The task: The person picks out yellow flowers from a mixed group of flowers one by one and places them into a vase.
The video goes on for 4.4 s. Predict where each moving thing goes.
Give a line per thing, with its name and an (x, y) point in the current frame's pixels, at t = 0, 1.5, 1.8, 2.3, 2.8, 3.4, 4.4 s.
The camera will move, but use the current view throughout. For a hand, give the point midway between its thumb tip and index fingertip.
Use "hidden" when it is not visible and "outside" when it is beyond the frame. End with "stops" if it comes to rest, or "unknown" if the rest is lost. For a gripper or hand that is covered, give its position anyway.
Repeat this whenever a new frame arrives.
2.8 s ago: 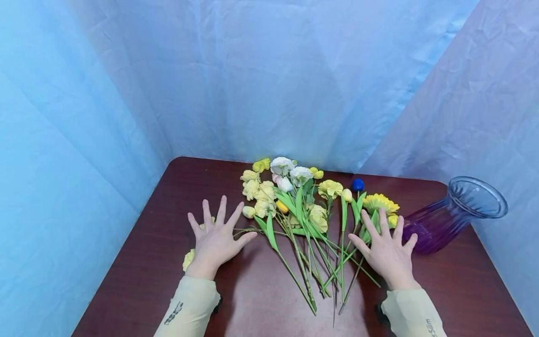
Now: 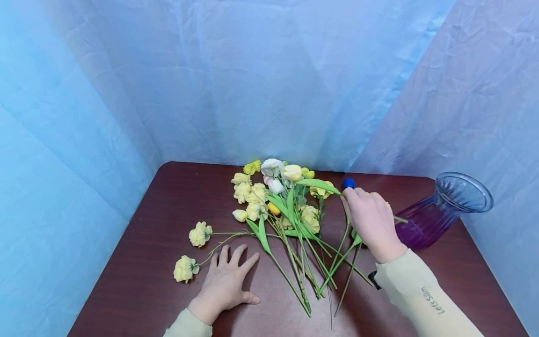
pale yellow tulip: (337, 192) (447, 166) (457, 169) (453, 178) stops
bright yellow tulip: (354, 244) (354, 244) (354, 244) (354, 244) (357, 242) (357, 241) (358, 197)
right hand: (347, 198) (445, 169) (455, 183) (411, 202) (356, 247) (354, 239) (355, 198)

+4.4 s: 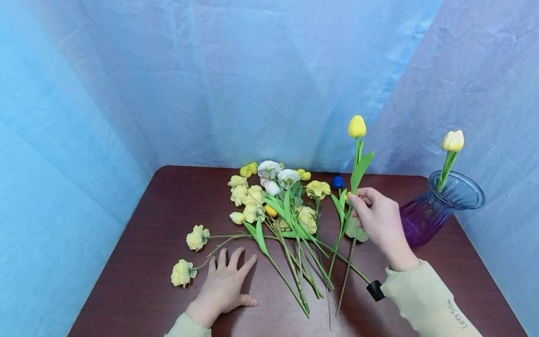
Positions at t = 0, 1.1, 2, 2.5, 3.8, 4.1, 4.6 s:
bright yellow tulip: (352, 197) (372, 167) (446, 182) (440, 182) stops
pink tulip: (289, 225) (289, 225) (289, 225) (289, 225) (274, 230) (257, 226) (193, 217)
pale blue tulip: (300, 232) (300, 232) (300, 232) (300, 232) (281, 240) (262, 240) (256, 254)
right hand: (350, 197) (387, 168) (461, 187) (377, 210) (321, 259) stops

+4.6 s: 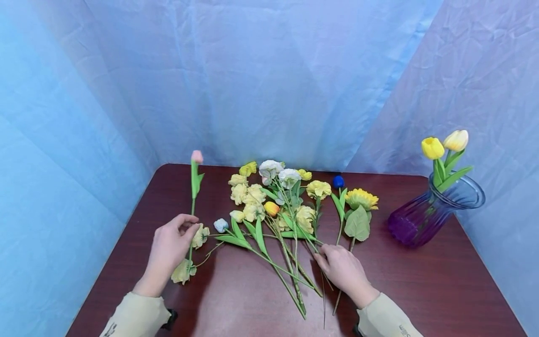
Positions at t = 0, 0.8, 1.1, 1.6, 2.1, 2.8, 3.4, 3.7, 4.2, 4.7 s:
pink tulip: (193, 215) (181, 220) stops
pale blue tulip: (255, 252) (255, 252) (260, 250) (269, 240) (263, 248) (260, 250) (220, 221) (180, 215) (171, 223) (177, 222)
sunflower: (357, 226) (357, 226) (357, 226) (357, 226) (357, 226) (357, 226) (357, 226) (357, 226) (359, 222) (360, 203)
left hand: (201, 224) (183, 238) (203, 231) (269, 253) (263, 253) (265, 254) (224, 224) (184, 216) (169, 228) (191, 226)
right hand: (319, 258) (292, 272) (291, 272) (292, 269) (282, 277) (322, 258) (351, 259) (353, 252) (357, 241) (361, 223)

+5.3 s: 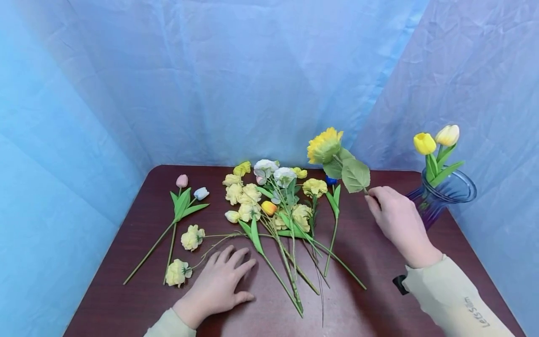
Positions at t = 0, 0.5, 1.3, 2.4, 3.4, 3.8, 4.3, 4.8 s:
sunflower: (354, 178) (353, 170) (422, 142) (444, 168) stops
right hand: (369, 198) (385, 179) (430, 164) (436, 192) (303, 231) (294, 243) (296, 243) (301, 238)

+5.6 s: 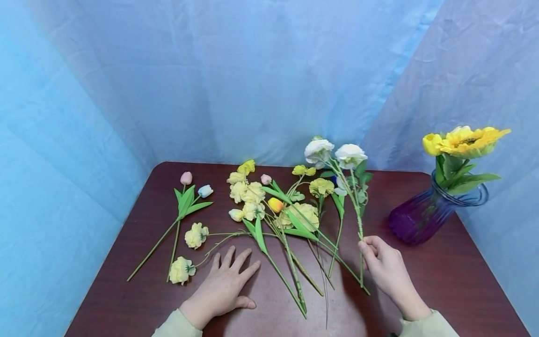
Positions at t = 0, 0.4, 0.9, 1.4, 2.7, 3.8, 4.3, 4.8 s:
white flower spray: (354, 199) (375, 206) (380, 222) stops
pink tulip: (292, 206) (292, 206) (292, 206) (292, 206) (299, 204) (346, 204) (360, 216) (357, 224)
right hand: (360, 243) (380, 254) (383, 267) (379, 241) (326, 239) (364, 246) (376, 263) (368, 259)

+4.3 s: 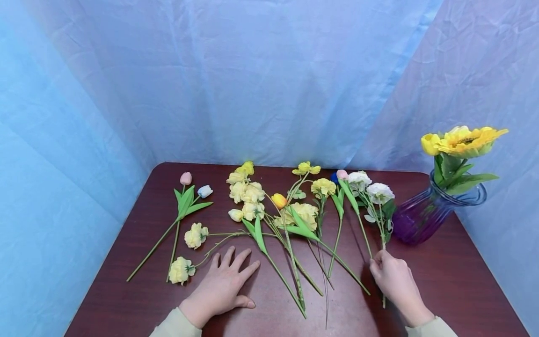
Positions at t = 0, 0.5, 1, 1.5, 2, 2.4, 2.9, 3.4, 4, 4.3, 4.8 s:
orange-yellow tulip: (317, 239) (317, 239) (317, 239) (305, 238) (301, 242) (302, 242) (291, 238) (278, 231) stops
yellow carnation: (321, 216) (321, 216) (321, 216) (321, 216) (321, 216) (321, 216) (320, 221) (328, 220) (345, 208) (352, 190) (357, 170)
branching yellow poppy stem: (286, 230) (286, 230) (286, 230) (286, 230) (286, 230) (286, 230) (283, 232) (274, 230) (270, 231) (268, 231) (265, 231)
left hand: (259, 282) (260, 265) (259, 246) (258, 247) (286, 256) (313, 275) (298, 269) (279, 255) (276, 246) (273, 241) (266, 242)
right hand: (375, 262) (368, 259) (357, 272) (331, 282) (328, 271) (338, 264) (328, 264) (343, 256) (374, 249) (389, 232) (419, 207)

